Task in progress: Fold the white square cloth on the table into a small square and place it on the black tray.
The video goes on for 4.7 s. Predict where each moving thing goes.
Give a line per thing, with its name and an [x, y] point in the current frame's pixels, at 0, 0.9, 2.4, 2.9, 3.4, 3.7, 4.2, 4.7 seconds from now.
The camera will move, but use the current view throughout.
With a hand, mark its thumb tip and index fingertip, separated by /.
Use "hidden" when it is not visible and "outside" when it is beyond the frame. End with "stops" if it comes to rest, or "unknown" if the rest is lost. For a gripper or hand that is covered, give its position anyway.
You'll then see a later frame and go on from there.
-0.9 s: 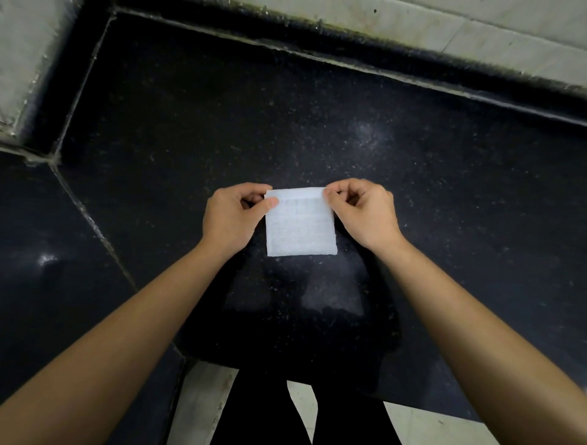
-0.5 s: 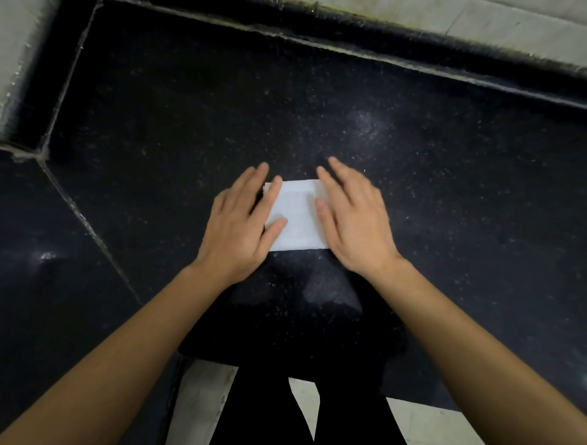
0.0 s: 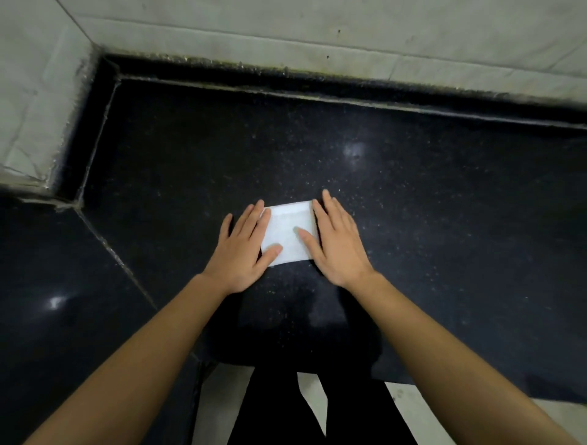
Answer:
folded white square cloth: [289, 232] [276, 251] outside outside outside outside outside outside
left hand: [277, 243]/[265, 209] [283, 217]/[295, 215] outside unknown
right hand: [304, 230]/[317, 202] [296, 256]/[303, 253] outside outside outside outside outside outside

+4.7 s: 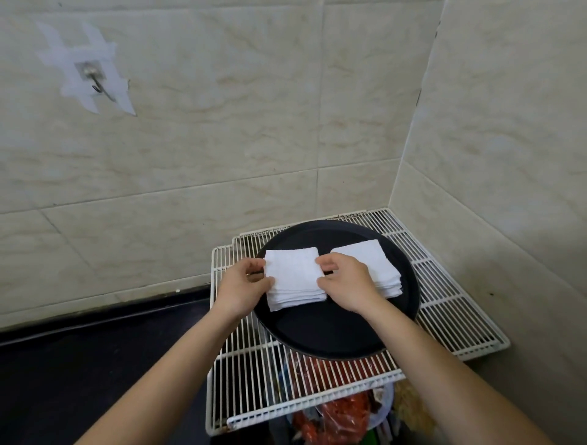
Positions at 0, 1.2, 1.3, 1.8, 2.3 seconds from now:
folded white square cloth: [293, 270] [306, 268] [306, 269] [305, 264] [305, 264]
stack of folded white cloths: [296, 296] [309, 290] [309, 291] [308, 286] [308, 286]
stack of folded white cloths: [371, 266] [358, 271] [358, 272] [363, 266] [363, 266]
left hand: [271, 278]/[267, 267] [291, 282]/[293, 265] [290, 283]/[293, 264] [286, 289]/[261, 276] [295, 294]/[283, 269]
right hand: [322, 277]/[317, 258] [379, 270]/[383, 255] [380, 270]/[383, 254] [388, 272]/[406, 257] [366, 285]/[392, 251]

